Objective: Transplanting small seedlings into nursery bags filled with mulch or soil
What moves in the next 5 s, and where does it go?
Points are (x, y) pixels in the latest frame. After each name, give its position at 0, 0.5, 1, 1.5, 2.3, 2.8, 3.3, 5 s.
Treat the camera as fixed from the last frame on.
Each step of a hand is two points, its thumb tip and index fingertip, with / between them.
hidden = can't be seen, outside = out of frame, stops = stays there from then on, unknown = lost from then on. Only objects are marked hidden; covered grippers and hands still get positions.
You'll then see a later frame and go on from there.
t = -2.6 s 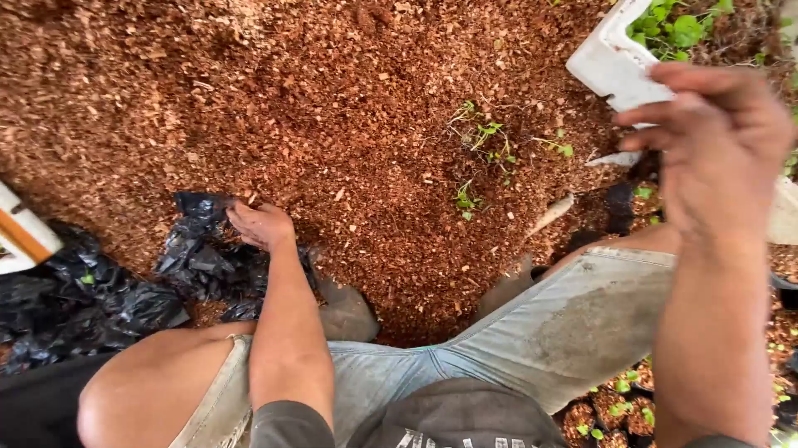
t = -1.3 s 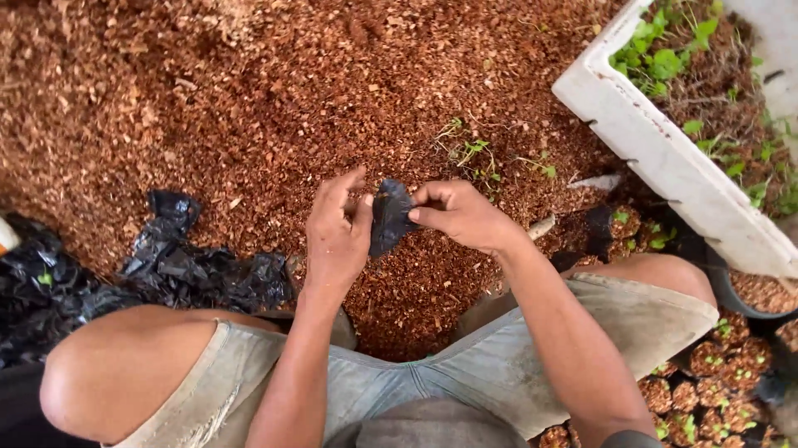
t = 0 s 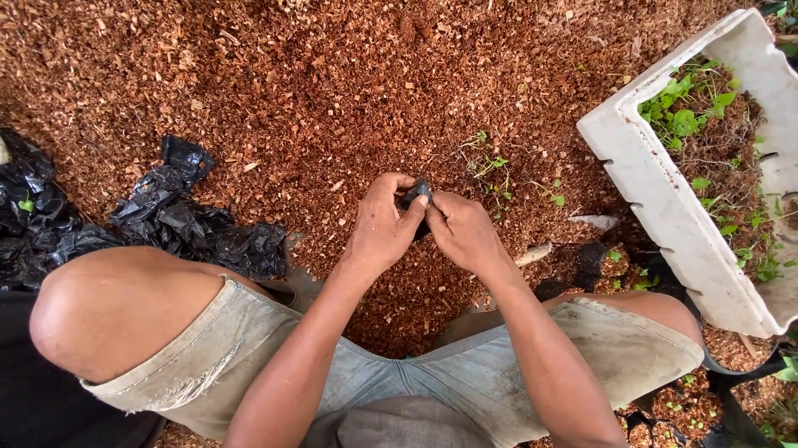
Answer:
small black plastic nursery bag: (416, 205) (419, 201) (421, 204) (417, 219) (335, 158) (363, 160) (348, 146) (326, 151)
left hand: (420, 197)/(411, 184) (401, 209)/(397, 174) (398, 195)/(397, 195) (408, 200)/(410, 204) (301, 150)/(304, 144) (334, 155)/(339, 141) (335, 152)/(327, 133) (316, 149)/(326, 136)
right hand: (430, 207)/(433, 224) (441, 196)/(437, 210) (444, 198)/(446, 180) (432, 237)/(416, 227) (325, 215)/(323, 188) (409, 126)/(417, 114) (386, 83)/(391, 81) (346, 183)/(326, 162)

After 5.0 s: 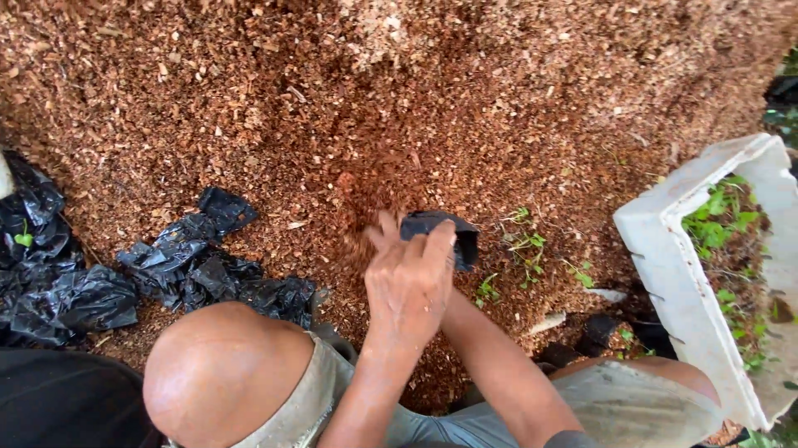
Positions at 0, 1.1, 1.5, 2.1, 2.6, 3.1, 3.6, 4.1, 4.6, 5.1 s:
small black plastic nursery bag: (446, 238) (444, 283) (439, 270) (451, 270) (444, 262) (442, 263) (442, 257) (446, 257) (442, 255) (447, 258)
left hand: (434, 233)/(448, 223) (428, 267)/(442, 258) (414, 267)/(429, 248) (432, 267)/(445, 246) (419, 269)/(433, 260) (424, 264)/(433, 246) (424, 259)/(431, 248) (426, 264)/(431, 238) (422, 267)/(431, 239) (424, 261)/(429, 246)
right hand: (411, 244)/(394, 222) (491, 278)/(480, 265) (513, 277)/(490, 261) (472, 278)/(465, 285) (471, 309)/(467, 293) (461, 323)/(456, 300) (485, 286)/(483, 269) (490, 298)/(479, 274) (456, 276)/(439, 264) (466, 275)/(466, 273)

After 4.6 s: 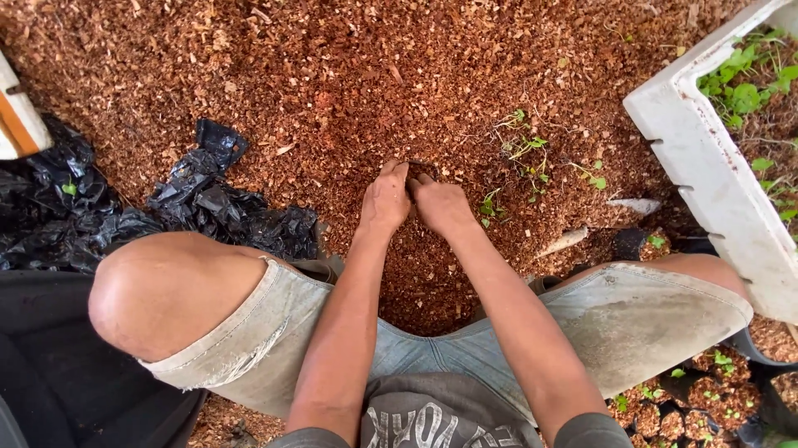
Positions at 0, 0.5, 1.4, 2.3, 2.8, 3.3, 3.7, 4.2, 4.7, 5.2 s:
small black plastic nursery bag: (415, 178) (415, 178) (414, 180) (408, 183) (412, 184) (405, 184) (407, 183) (409, 189) (408, 196) (406, 195)
left hand: (398, 194)/(406, 165) (395, 184)/(398, 168) (400, 177)/(404, 174) (394, 177)/(396, 166) (402, 180)/(402, 180) (393, 176)/(400, 169) (395, 178)/(399, 169) stops
right hand: (428, 196)/(412, 187) (433, 190)/(437, 191) (411, 213)/(405, 184) (408, 217)/(402, 202) (400, 216)/(400, 197) (398, 215)/(394, 205) (399, 216)/(398, 197) (387, 229)/(393, 204) (469, 162)/(470, 152) (485, 144)/(503, 135)

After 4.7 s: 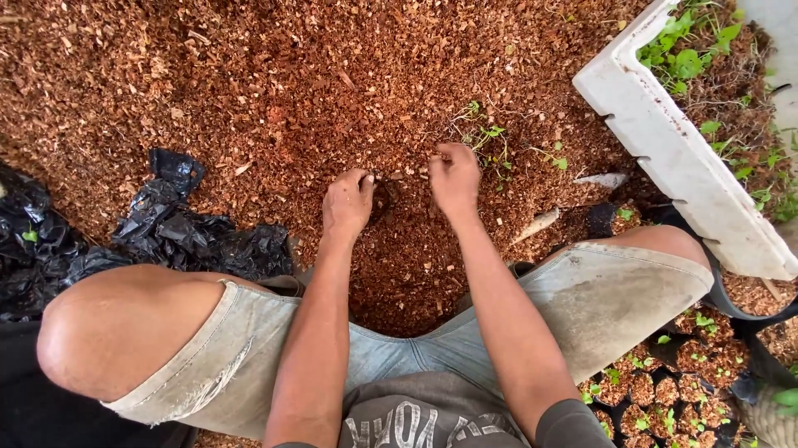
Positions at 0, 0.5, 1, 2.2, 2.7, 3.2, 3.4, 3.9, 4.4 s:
green seedling with thin roots: (469, 111) (469, 111) (411, 122) (340, 135) (361, 142) (346, 136) (336, 133) (360, 145) (351, 142)
tiny pale green seedling: hidden hidden (430, 113) (467, 115) (403, 167) (380, 175) (406, 171) (374, 169) (410, 165)
left hand: (368, 180)/(367, 179) (368, 184)/(368, 180) (366, 163)/(366, 156) (352, 152)/(349, 151) (361, 157)/(361, 158) (351, 149)/(351, 150) (342, 148)/(342, 148) (356, 159)/(358, 158) (354, 157)/(353, 158)
right hand: (432, 160)/(433, 149) (448, 140)/(468, 129) (433, 139)/(423, 130) (456, 131)/(474, 103) (420, 171)/(404, 136) (407, 197)/(400, 192) (423, 196)/(417, 190) (413, 171)/(402, 143) (433, 166)/(428, 162)

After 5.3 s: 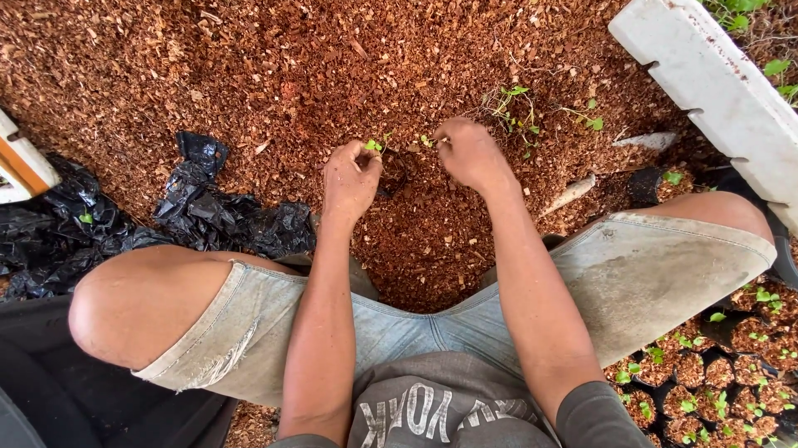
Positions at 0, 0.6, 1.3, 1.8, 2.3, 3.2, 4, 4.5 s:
green seedling with thin roots: (374, 146) (369, 150) (387, 159) (391, 163) (388, 161) (378, 164) (388, 161) hidden
left hand: (375, 164)/(377, 158) (374, 166)/(377, 162) (379, 171)/(382, 170) (388, 177)/(386, 171) (384, 175)/(386, 171) (381, 173)/(382, 167) (388, 174)/(382, 165) (387, 182)/(390, 178)
right hand: (448, 151)/(435, 138) (415, 185)/(406, 174) (415, 185)/(397, 170) (417, 182)/(398, 172) (411, 234)/(407, 204) (408, 178)/(392, 158) (392, 231)/(407, 199) (415, 183)/(408, 174)

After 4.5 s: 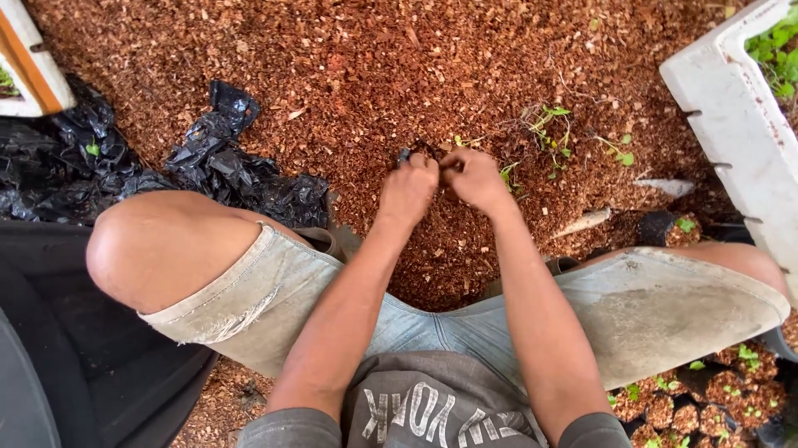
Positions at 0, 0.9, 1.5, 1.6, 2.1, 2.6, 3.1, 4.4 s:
left hand: (421, 174)/(424, 170) (416, 177)/(422, 175) (398, 159)/(407, 157) (398, 157)/(406, 157) (408, 156)/(416, 152) (417, 159)/(422, 147) (405, 157)/(413, 140) (405, 155)/(409, 145)
right hand: (450, 180)/(444, 170) (429, 129)/(419, 138) (452, 209)/(462, 207) (443, 206)/(439, 193) (430, 173)/(432, 156) (443, 164)/(427, 146) (427, 161)/(426, 149) (424, 165)/(425, 154)

